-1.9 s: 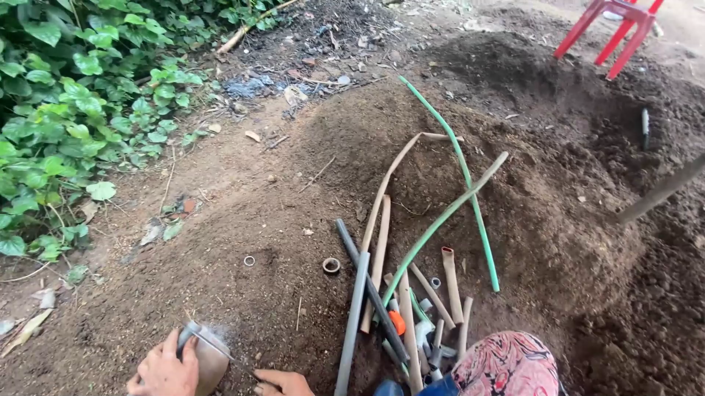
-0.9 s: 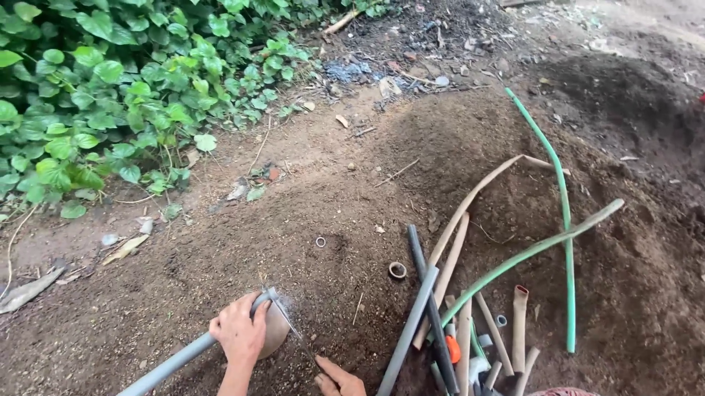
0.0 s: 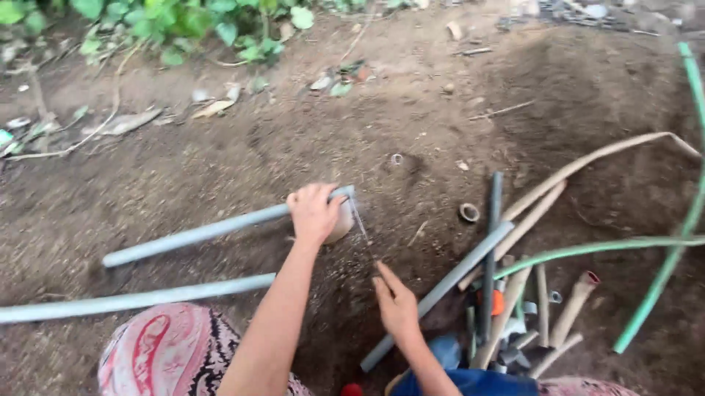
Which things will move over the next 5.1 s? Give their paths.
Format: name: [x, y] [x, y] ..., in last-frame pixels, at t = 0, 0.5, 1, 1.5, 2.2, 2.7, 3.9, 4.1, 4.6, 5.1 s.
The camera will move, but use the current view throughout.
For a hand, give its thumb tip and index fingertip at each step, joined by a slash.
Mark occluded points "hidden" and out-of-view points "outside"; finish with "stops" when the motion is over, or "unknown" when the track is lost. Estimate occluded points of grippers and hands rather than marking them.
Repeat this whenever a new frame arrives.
hacksaw blade: [361, 227] [360, 222] [353, 220] [348, 214] [349, 216] [348, 217] [346, 211] [348, 216] [350, 217] [352, 223]
right hand: [376, 285]/[379, 267] [372, 277]/[375, 260] [363, 273]/[366, 256] [358, 262]/[360, 245] [361, 273]/[363, 257] [359, 271]/[362, 256] [358, 259]/[359, 243] [357, 270]/[360, 253] [362, 277]/[365, 260] [365, 283]/[368, 265]

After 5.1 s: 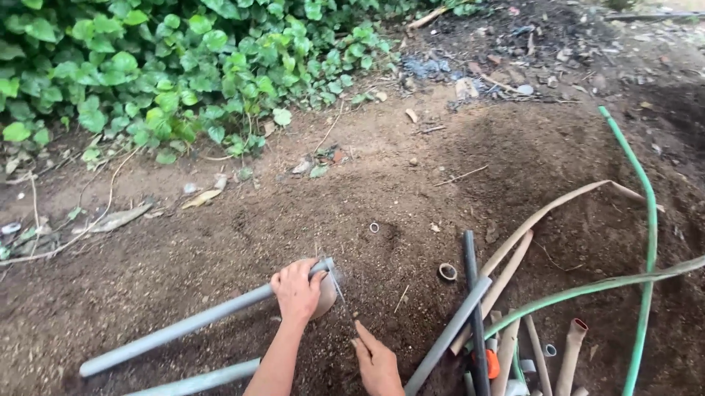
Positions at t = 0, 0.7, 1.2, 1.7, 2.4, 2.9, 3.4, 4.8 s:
right hand: [357, 348]/[358, 328] [348, 326]/[348, 308] [348, 334]/[349, 316] [354, 344]/[356, 326] [343, 327]/[344, 308] [347, 334]/[349, 315] [354, 346]/[356, 327] [354, 348]/[354, 331]

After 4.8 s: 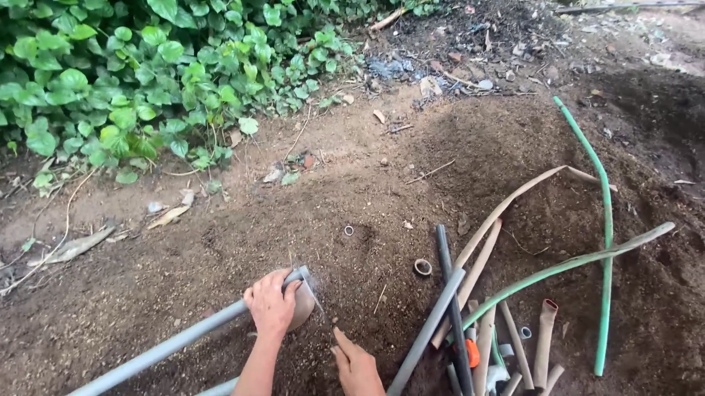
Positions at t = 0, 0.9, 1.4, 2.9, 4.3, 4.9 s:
long gray PVC pipe: [187, 335] [196, 331] [195, 333] [213, 316] [292, 255] [213, 309]
hacksaw blade: [314, 297] [313, 292] [309, 284] [317, 296] [346, 301] [341, 289]
left hand: [295, 282]/[288, 271] [295, 281]/[289, 271] [294, 279]/[287, 269] [294, 284]/[290, 268] [305, 275]/[296, 254] [315, 260]/[302, 240]
right hand: [338, 354]/[336, 336] [333, 345]/[332, 327] [325, 328]/[325, 311] [340, 354]/[340, 334] [357, 372]/[358, 344] [354, 371]/[360, 337]

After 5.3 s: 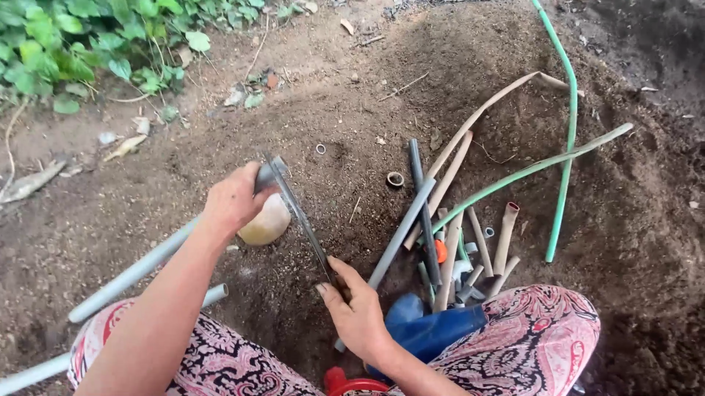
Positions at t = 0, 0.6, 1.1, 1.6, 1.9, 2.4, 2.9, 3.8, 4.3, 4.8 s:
long gray PVC pipe: [171, 245] [172, 250] [148, 262] [148, 272] [147, 271] [134, 268] [119, 283] [227, 207] [223, 212] [233, 210]
hacksaw blade: [300, 218] [358, 193] [349, 200] stops
short gray PVC pipe: [388, 259] [388, 259] [393, 270] [392, 256] [425, 228] [491, 203] stops
dark gray pipe: [425, 215] [425, 215] [425, 215] [425, 215] [425, 215] [421, 206] [443, 204] [436, 202] stops
straight tan pipe: [448, 259] [448, 259] [448, 259] [448, 259] [448, 259] [448, 259] [448, 259] [448, 259] [453, 265] [470, 273]
left hand: [273, 189]/[258, 177] [279, 214]/[270, 191] [259, 238]/[257, 208] [264, 237]/[257, 205] [259, 238]/[262, 210] [240, 241]/[250, 213] [241, 244]/[249, 220] [239, 230]/[236, 200] [238, 231]/[232, 209] [247, 229]/[239, 202]
right hand: [323, 292]/[329, 262] [360, 244]/[370, 230] [377, 269]/[398, 256] [365, 296]/[378, 296] [393, 276]/[401, 273] [421, 271]/[437, 256] [420, 260]/[431, 261] [449, 309]/[459, 311] [424, 325]/[427, 325] [437, 329]/[441, 334]

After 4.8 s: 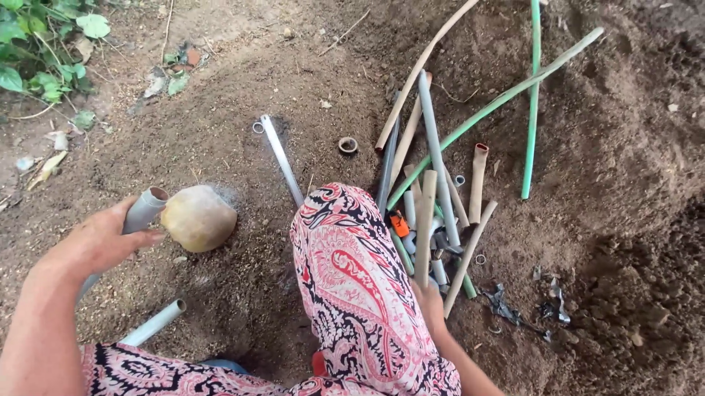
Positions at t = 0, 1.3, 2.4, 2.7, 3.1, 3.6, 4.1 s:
long gray PVC pipe: [137, 220] [120, 229] [118, 243] [123, 254] [137, 247] [130, 260] [11, 321]
short gray PVC pipe: [438, 160] [438, 160] [397, 153] [391, 167] stops
straight tan pipe: [425, 229] [455, 227] [460, 224] stops
bright green hose: [535, 72] [535, 72] [535, 72] [535, 72] [522, 41] [525, 39] [490, 80]
left hand: [160, 238]/[145, 207] [149, 245]/[149, 217] [143, 256]/[141, 230] [145, 270]/[141, 237] [153, 265]/[146, 233] [144, 282]/[145, 238] [96, 254]/[90, 221]
right hand: [411, 282]/[418, 283] [452, 205]/[456, 204] [386, 167]/[401, 164] [483, 179]/[500, 176] [499, 204]/[517, 206] [485, 197]/[491, 202] [433, 177]/[435, 175]

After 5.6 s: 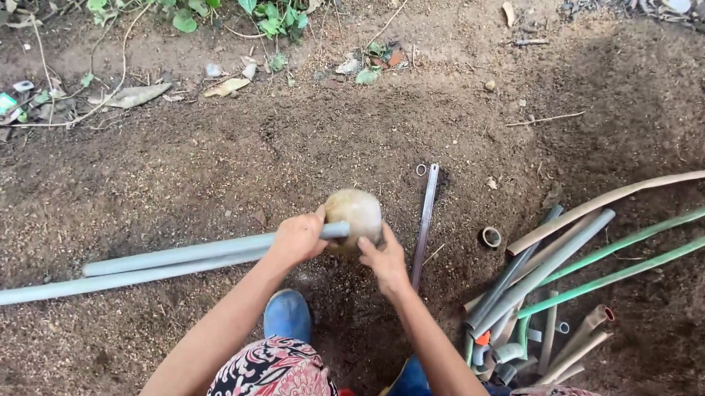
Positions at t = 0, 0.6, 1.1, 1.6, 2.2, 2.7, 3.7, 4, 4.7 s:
long gray PVC pipe: [217, 249] [230, 235] [44, 264] [120, 279] [183, 248] [272, 221] [263, 226] stops
hacksaw blade: [425, 225] [425, 225] [425, 225] [425, 225] [425, 225] [431, 222] [399, 247] [395, 249] [392, 239]
round tan stone: [352, 220] [362, 214] [375, 220] stops
left hand: [327, 241]/[320, 211] [336, 227]/[330, 213] [228, 235]/[227, 235] [252, 251]/[253, 247] [302, 241]/[299, 208] [386, 221]/[380, 199] [380, 217]/[377, 207] stops
right hand: [355, 233]/[378, 216] [368, 217]/[389, 217] [421, 315]/[426, 308] [390, 345]/[394, 327] [418, 286]/[429, 276] [420, 272]/[439, 257] [404, 312]/[408, 288] [400, 311]/[403, 288] [393, 298]/[397, 276]

